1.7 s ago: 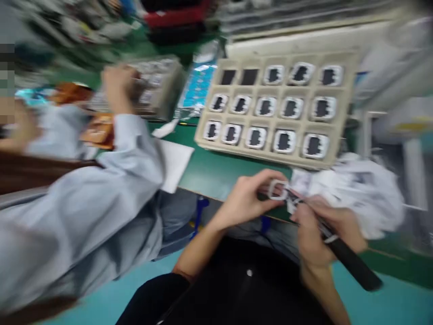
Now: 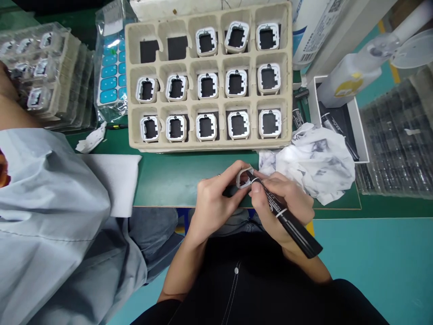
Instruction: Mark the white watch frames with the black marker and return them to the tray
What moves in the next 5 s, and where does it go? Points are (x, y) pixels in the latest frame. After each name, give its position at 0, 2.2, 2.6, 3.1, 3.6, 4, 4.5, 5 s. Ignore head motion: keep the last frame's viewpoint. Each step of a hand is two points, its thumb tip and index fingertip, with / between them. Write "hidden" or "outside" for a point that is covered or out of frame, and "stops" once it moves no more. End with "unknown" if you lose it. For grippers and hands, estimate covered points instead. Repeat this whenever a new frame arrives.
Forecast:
black marker pen: (287, 218) hidden (345, 234) (345, 216) (399, 232) outside outside (419, 39)
stained white cloth: (315, 162) hidden (313, 179) (309, 175) (323, 179) (367, 148) (343, 126) (340, 129)
white watch frame: (245, 178) (272, 201) (283, 237) (294, 250) (282, 244) (255, 197) (259, 198) (263, 201)
left hand: (248, 183)/(249, 171) (289, 222)/(270, 185) (288, 249)/(289, 228) (304, 270)/(311, 250) (296, 265)/(285, 232) (273, 211)/(252, 184) (276, 216)/(256, 186) (280, 222)/(264, 190)

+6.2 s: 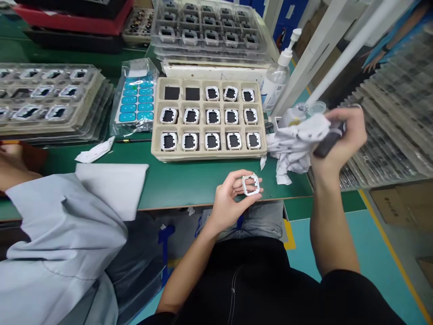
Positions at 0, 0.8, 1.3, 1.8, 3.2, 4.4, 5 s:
black marker pen: (330, 139) (309, 193) (314, 186) (286, 192) (304, 178) (277, 191) (289, 188)
stained white cloth: (295, 144) (285, 163) (283, 168) (275, 167) (275, 167) (264, 170) (268, 171)
white watch frame: (251, 184) (274, 198) (259, 188) (257, 180) (253, 178) (241, 174) (233, 162)
left hand: (264, 196)/(252, 177) (279, 212)/(280, 187) (270, 204)/(258, 181) (265, 191)/(260, 175) (265, 191)/(251, 172) (255, 186)/(239, 164) (248, 178)/(228, 151)
right hand: (316, 120)/(316, 121) (286, 188)/(289, 184) (298, 177)/(301, 174) (262, 186)/(263, 181) (277, 173)/(286, 167) (272, 194)/(263, 181) (276, 186)/(273, 178)

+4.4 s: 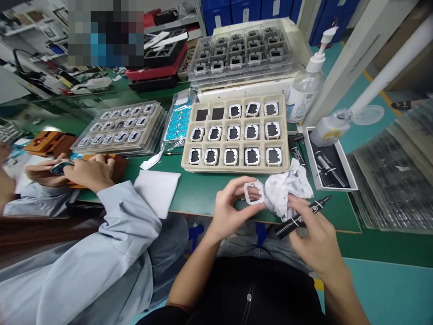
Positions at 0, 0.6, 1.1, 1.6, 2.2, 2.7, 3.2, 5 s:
black marker pen: (302, 217) (319, 215) (362, 222) (408, 259) (345, 178) (343, 168) (343, 169) hidden
white watch frame: (254, 192) (240, 181) (201, 115) stops
left hand: (270, 208)/(256, 180) (259, 199)/(241, 168) (213, 126)/(205, 105) (207, 113)/(206, 101) (232, 119)/(236, 114) (212, 180)/(210, 175) (206, 184)/(204, 180) (235, 117)/(235, 109)
right hand: (296, 218)/(284, 201) (302, 209)/(296, 200) (322, 201)/(336, 202) (373, 221)/(372, 232) (324, 182)/(332, 186) (323, 177)/(331, 174) (321, 178)/(328, 173) unknown

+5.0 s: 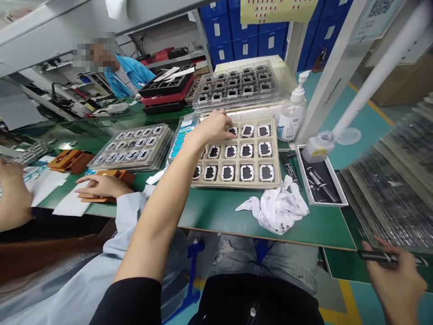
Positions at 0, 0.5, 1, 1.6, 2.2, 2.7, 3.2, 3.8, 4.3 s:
black marker pen: hidden hidden (277, 238) (266, 226) (265, 225) (266, 227) (267, 227) (272, 228) (292, 237)
white watch frame: (232, 132) (235, 170) (236, 204) (239, 207) (241, 207) (240, 208) (240, 209) (239, 208) (237, 206)
left hand: (232, 138)/(231, 131) (243, 179)/(241, 160) (247, 213)/(239, 195) (245, 212)/(243, 198) (244, 213)/(243, 200) (244, 213)/(244, 200) (246, 214)/(244, 201) (250, 219)/(243, 200) (248, 221)/(239, 196)

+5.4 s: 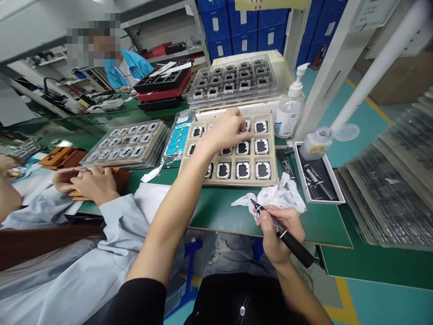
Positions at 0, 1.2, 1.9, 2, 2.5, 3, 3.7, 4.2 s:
black marker pen: (282, 233) (274, 229) (265, 227) (265, 227) (261, 230) (265, 227) stops
white watch frame: (244, 126) (231, 205) (234, 205) stops
left hand: (248, 135)/(242, 134) (241, 214)/(236, 198) (242, 214)/(238, 200) stops
right hand: (262, 211)/(266, 215) (249, 212)/(254, 216) (242, 211)/(243, 211) (242, 210)/(243, 210) (241, 211)/(238, 214) (243, 209)/(242, 212) stops

